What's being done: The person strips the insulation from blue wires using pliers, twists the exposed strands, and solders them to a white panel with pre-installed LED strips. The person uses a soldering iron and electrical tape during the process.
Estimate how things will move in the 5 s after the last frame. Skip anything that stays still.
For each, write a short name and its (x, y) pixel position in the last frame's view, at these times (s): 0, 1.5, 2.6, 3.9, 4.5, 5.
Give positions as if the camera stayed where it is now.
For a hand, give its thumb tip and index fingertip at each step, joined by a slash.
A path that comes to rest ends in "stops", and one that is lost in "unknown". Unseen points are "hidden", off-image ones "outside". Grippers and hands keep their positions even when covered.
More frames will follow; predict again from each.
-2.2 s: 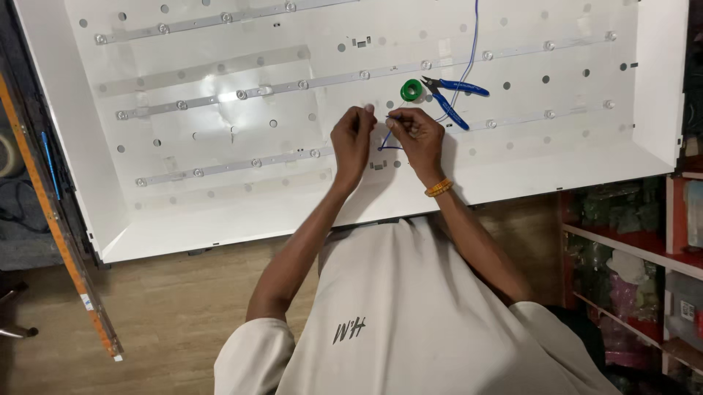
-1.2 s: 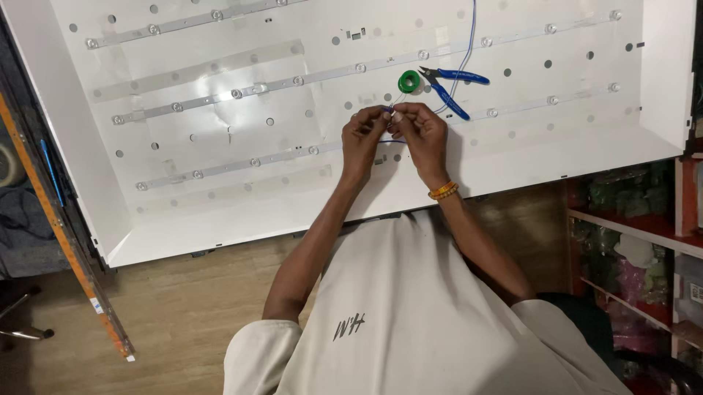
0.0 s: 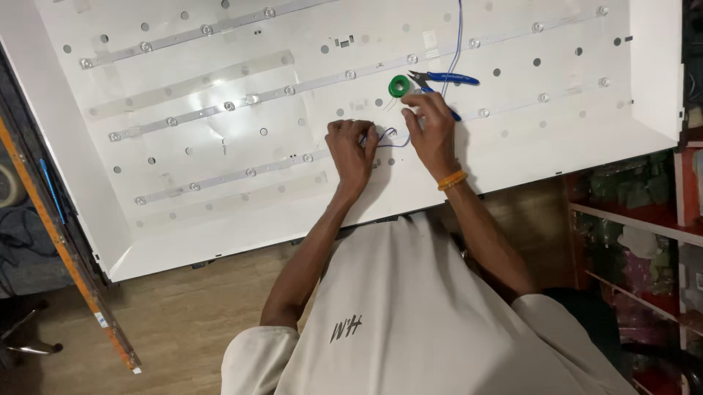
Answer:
left hand: (375, 130)/(373, 127) (374, 120)/(371, 118) (368, 123)/(364, 120) (371, 109)/(368, 109) stops
right hand: (405, 112)/(407, 98) (411, 103)/(410, 105) outside (402, 128)/(406, 119) stops

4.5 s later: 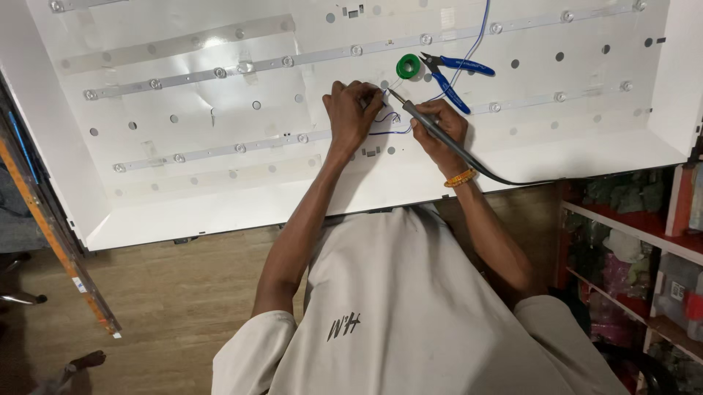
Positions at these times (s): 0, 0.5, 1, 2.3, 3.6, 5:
blue and white wire: (409, 131) (411, 130) (410, 129) (417, 127) (412, 102) (420, 89)
grey soldering iron: (433, 127) (436, 127) (434, 126) (427, 83) (515, 64) (453, 69)
green solder spool: (409, 67) (409, 67) (409, 67) (412, 70) (492, 54) (511, 35)
left hand: (380, 95)/(377, 95) (381, 94)/(377, 95) (381, 96)/(377, 95) (376, 90)/(374, 90) (359, 52)/(360, 45) (380, 37)/(376, 30)
right hand: (413, 120)/(417, 109) (416, 117)/(421, 109) (414, 119)/(418, 110) (408, 76)/(411, 54) (483, 66)/(504, 42) (434, 67)/(430, 56)

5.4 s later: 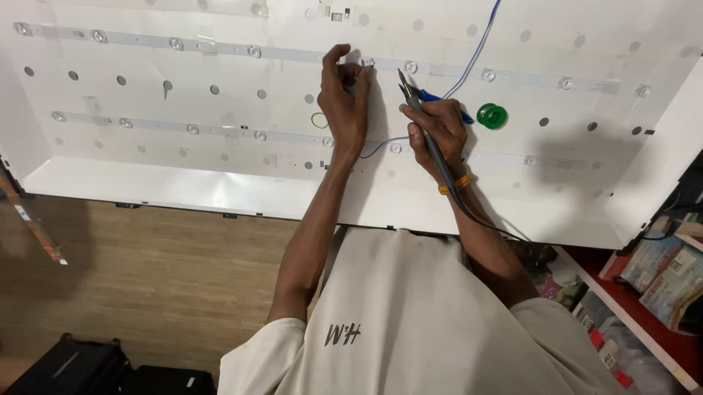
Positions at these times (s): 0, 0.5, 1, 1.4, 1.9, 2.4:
grey soldering iron: (426, 133) (427, 130) (426, 131) (423, 125) (414, 122) (413, 121)
right hand: (410, 121)/(405, 107) (413, 120)/(416, 110) (412, 121)/(418, 110) (410, 113)/(416, 103) (401, 110)/(403, 103) (396, 111)/(397, 102)

